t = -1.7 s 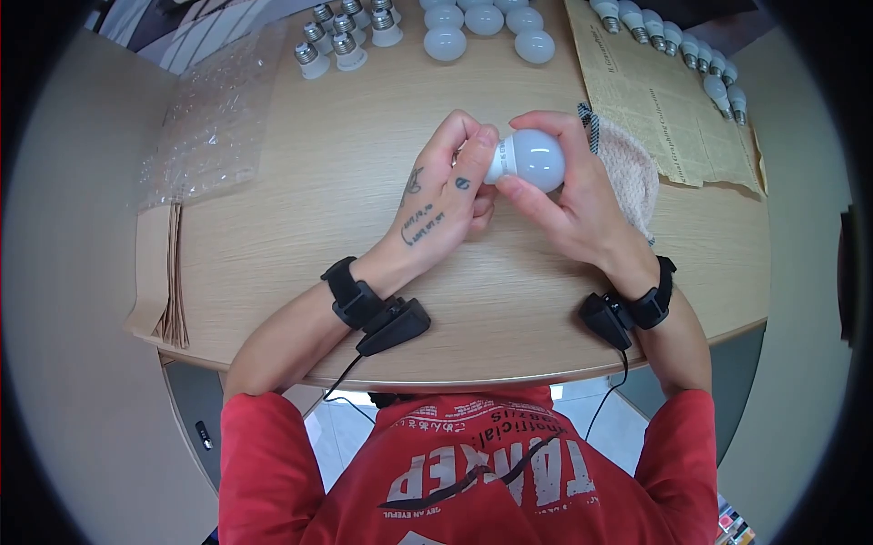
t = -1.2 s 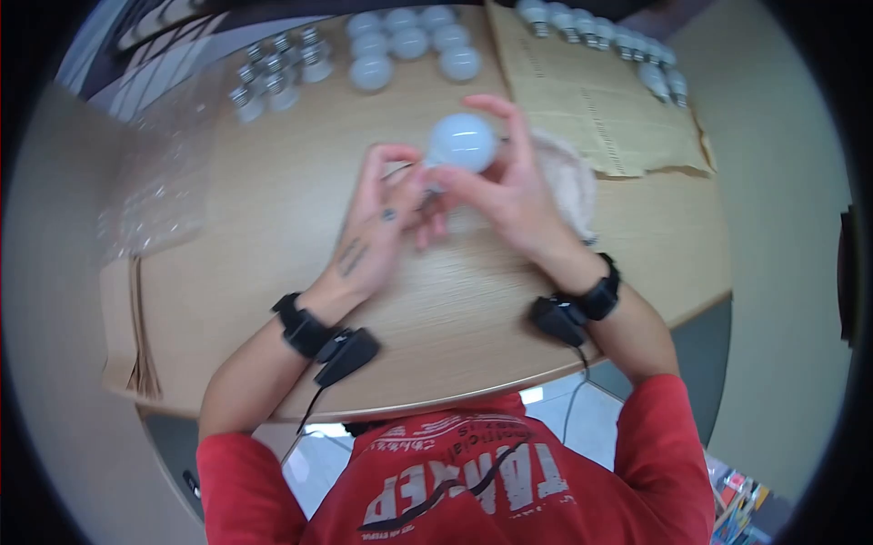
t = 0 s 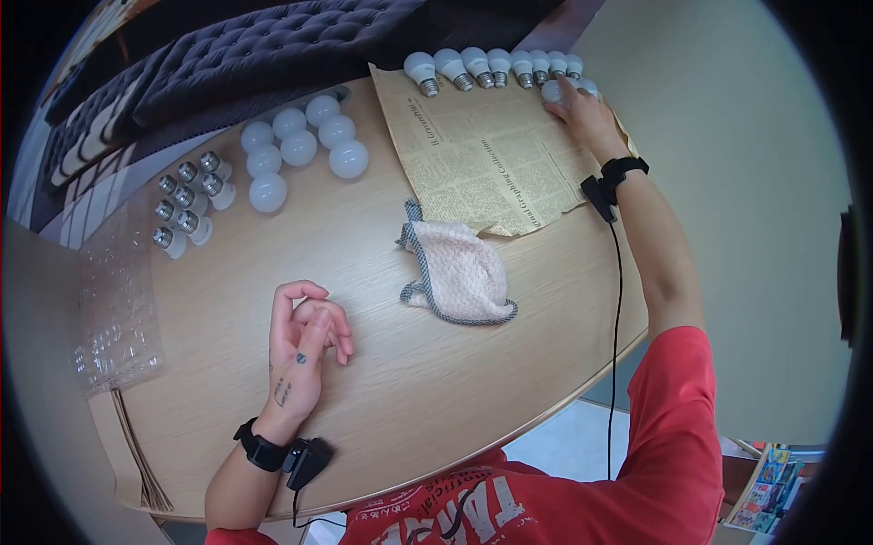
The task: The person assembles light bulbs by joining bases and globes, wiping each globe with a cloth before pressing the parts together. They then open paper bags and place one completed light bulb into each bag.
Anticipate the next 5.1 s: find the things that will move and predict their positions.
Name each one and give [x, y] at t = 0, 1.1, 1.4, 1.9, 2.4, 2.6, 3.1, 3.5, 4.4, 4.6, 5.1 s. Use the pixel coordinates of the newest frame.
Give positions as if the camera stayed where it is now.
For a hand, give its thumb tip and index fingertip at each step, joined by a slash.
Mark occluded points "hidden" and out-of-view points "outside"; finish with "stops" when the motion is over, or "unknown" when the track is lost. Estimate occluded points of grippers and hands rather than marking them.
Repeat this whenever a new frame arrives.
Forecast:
right hand: [550, 104]/[563, 79] [589, 96]/[605, 82] [591, 107]/[600, 91] [551, 93]/[547, 69] [553, 90]/[553, 60] [531, 84]/[532, 52] [519, 69]/[510, 38] [499, 70]/[481, 48] [424, 83]/[400, 61] [438, 80]/[412, 59] [384, 90]/[359, 70]

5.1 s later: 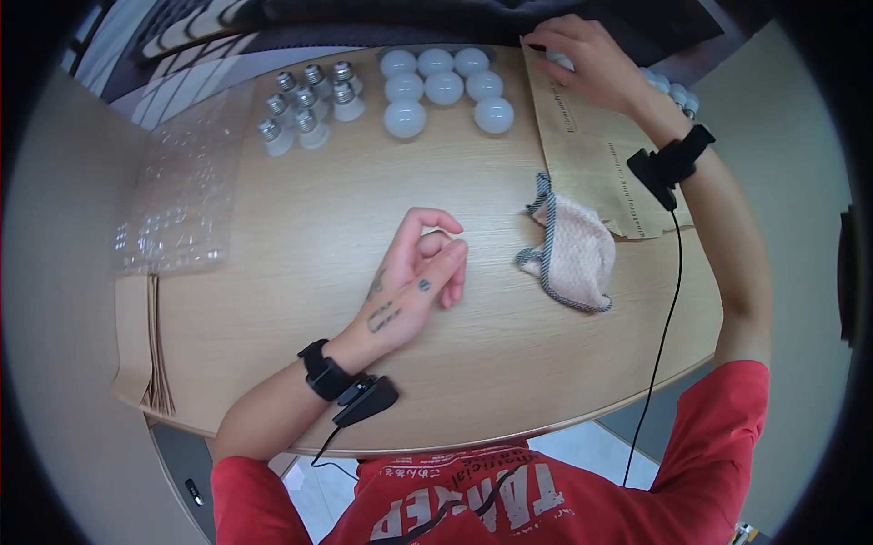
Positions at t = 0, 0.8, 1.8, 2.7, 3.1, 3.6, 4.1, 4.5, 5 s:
white bulb globe: [404, 119] [415, 142] [420, 213] [422, 216] [425, 216] [445, 230] [466, 245] [463, 243] [459, 239]
pink cloth with striped trim: [576, 252] [576, 252] [575, 265] [641, 200] [608, 200] [475, 252] [510, 230] [497, 260] [503, 255]
left hand: [457, 245]/[458, 232] [392, 224]/[397, 214] [408, 232]/[416, 242] [409, 234]/[415, 244] [414, 236]/[422, 243] [423, 257]/[449, 247] [458, 287]/[470, 278] [455, 285]/[457, 267] [459, 289]/[466, 269]
right hand: [546, 65]/[528, 38] [426, 160]/[406, 120] [554, 236]/[583, 239] [709, 169]/[689, 172] [678, 146]/[656, 151] [443, 280]/[412, 239] [465, 220]/[439, 224] [447, 216]/[431, 239] [457, 209]/[446, 239]

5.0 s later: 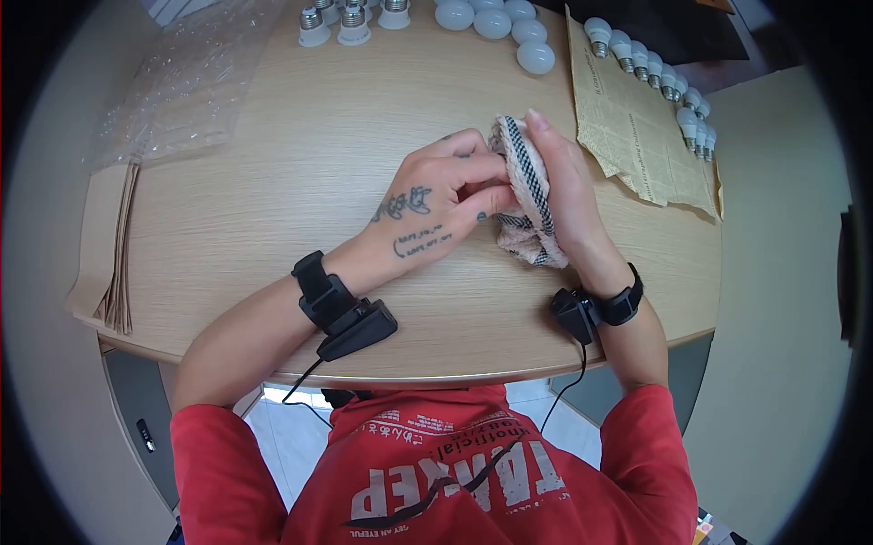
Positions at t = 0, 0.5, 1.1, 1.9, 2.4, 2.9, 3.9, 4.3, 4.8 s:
white bulb globe: [511, 155] [508, 152] [509, 148] [511, 142] [558, 171] [596, 158] [636, 180] [657, 194] [675, 189]
bulb base with screw cap: [353, 26] [353, 26] [353, 26] [353, 26] [353, 26] [371, 25] [523, 143] [547, 158] [547, 180]
pink cloth with striped trim: [527, 193] [526, 192] [514, 197] [579, 177] stops
left hand: [506, 201]/[516, 183] [512, 204]/[509, 191] [496, 195]/[502, 182] [491, 154]/[493, 162] [507, 165]/[510, 170] [381, 20]/outside [545, 122]/[528, 122] [567, 139]/[542, 141] [528, 148]/[524, 146]
right hand: [526, 119]/[501, 150] [535, 123]/[505, 145] [504, 142]/[490, 141] [578, 142]/[595, 105] [514, 198]/[520, 130] [528, 174]/[538, 123] [536, 188]/[562, 122] [538, 202]/[592, 125] [555, 175]/[591, 107]

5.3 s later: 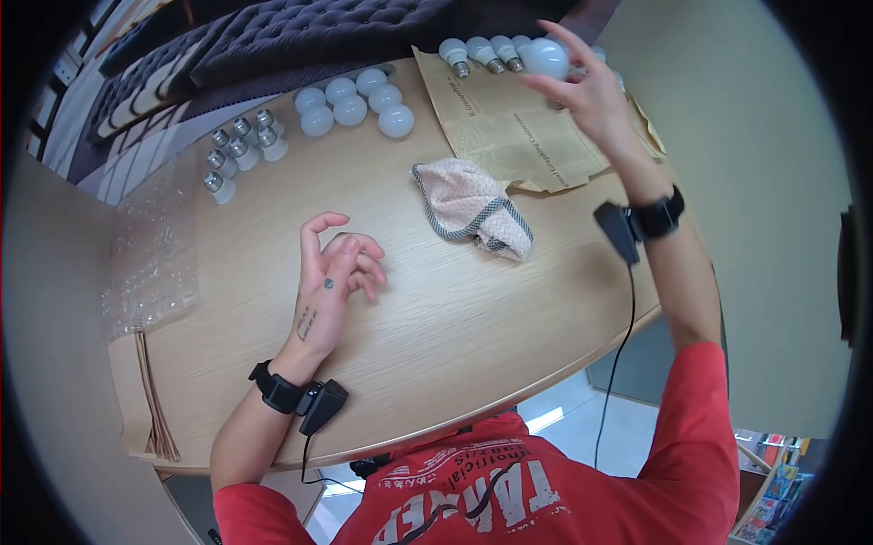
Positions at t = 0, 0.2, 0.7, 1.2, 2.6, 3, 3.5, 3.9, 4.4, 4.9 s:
white bulb globe: [544, 60] [565, 75] [561, 75] [561, 75] [520, 95] [520, 95] [520, 95] [553, 81] [561, 73] [560, 72]
white bulb globe: [396, 121] [396, 121] [396, 121] [396, 121] [397, 120] [340, 203] [351, 214] [359, 217] stops
left hand: [351, 237]/[349, 220] [356, 239]/[350, 223] [363, 244]/[354, 227] [364, 246]/[355, 225] [358, 244]/[356, 229] [326, 230]/[347, 219] [331, 233]/[350, 230] stops
right hand: [526, 85]/[542, 38] [560, 86]/[576, 62] [561, 83]/[577, 70] [562, 84]/[579, 68] [391, 135]/[403, 100] [342, 231]/[336, 181] [382, 200]/[382, 150] [564, 93]/[583, 90] stops

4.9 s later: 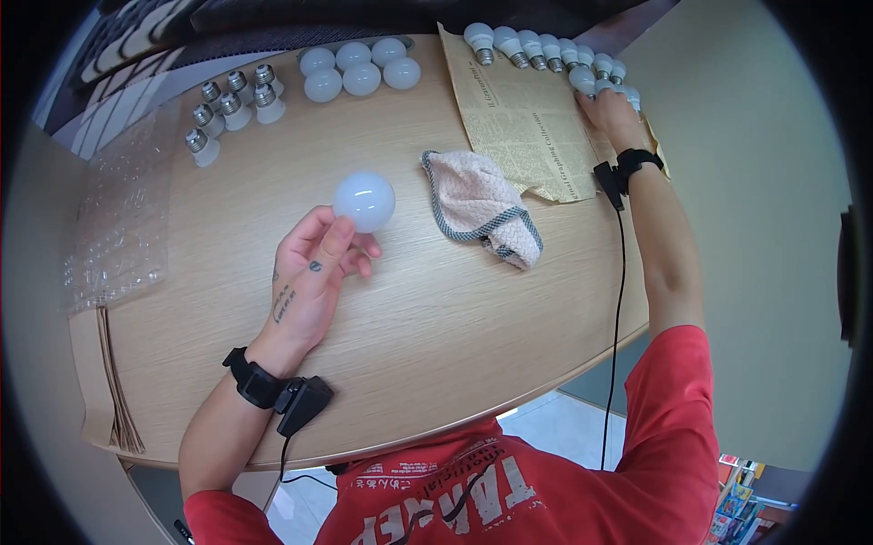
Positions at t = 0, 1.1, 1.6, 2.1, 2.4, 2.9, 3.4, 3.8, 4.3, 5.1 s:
white bulb globe: [364, 202] [354, 210] [344, 217] [330, 240] hidden hidden hidden hidden hidden [373, 215]
pink cloth with striped trim: [482, 204] [482, 204] [482, 204] [508, 172] [370, 273] [392, 278] [412, 273] [421, 269] [427, 291] [485, 261]
left hand: [341, 217]/[360, 220] [342, 220]/[361, 222] [345, 219]/[360, 219] [349, 229]/[363, 227] [348, 236]/[366, 229] [376, 253]/[392, 224] [406, 274]/[402, 243] [397, 271]/[401, 260] [405, 277]/[402, 257] [362, 205]/[377, 207]
right hand: [580, 96]/[602, 100] [578, 91]/[595, 97] [518, 127]/[533, 119] [555, 115]/[547, 133] [403, 251]/[381, 248] [385, 230]/[374, 211] [389, 234]/[375, 211] [425, 189]/[382, 200] [408, 210]/[379, 225] [454, 193]/[462, 132]

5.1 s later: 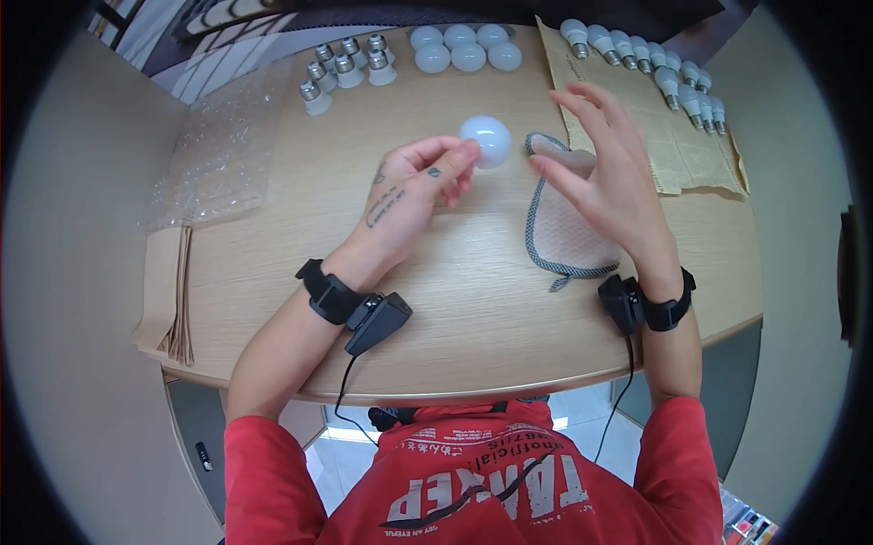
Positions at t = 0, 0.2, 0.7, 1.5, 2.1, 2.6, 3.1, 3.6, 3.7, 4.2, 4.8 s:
white bulb globe: [484, 142] [513, 156] [521, 151] [519, 154] [533, 143] [537, 147] [556, 169] [534, 153] [536, 149] [620, 54] [652, 78]
bulb base with screw cap: [315, 98] [315, 98] [316, 93] [342, 102] [476, 141] [485, 151] [501, 168] [488, 162] [489, 165] [612, 99] hidden
left hand: [470, 149]/[481, 157] [499, 155]/[506, 164] [340, 78]/[306, 61] [351, 95]/[328, 92] [465, 125]/[466, 129] [480, 127]/[491, 134] [510, 141]/[504, 157] [488, 143]/[490, 156] [486, 143]/[493, 149] [481, 148]/[480, 133] [484, 163]/[483, 139]
right hand: [551, 154]/[560, 100] [508, 188]/[512, 128] [512, 177]/[518, 128] [513, 181]/[518, 131] [524, 169]/[531, 118] [518, 174]/[531, 115] [510, 202]/[538, 129] [499, 185]/[523, 118] [505, 170]/[528, 107] [612, 83]/[625, 38] [652, 92]/[666, 78]

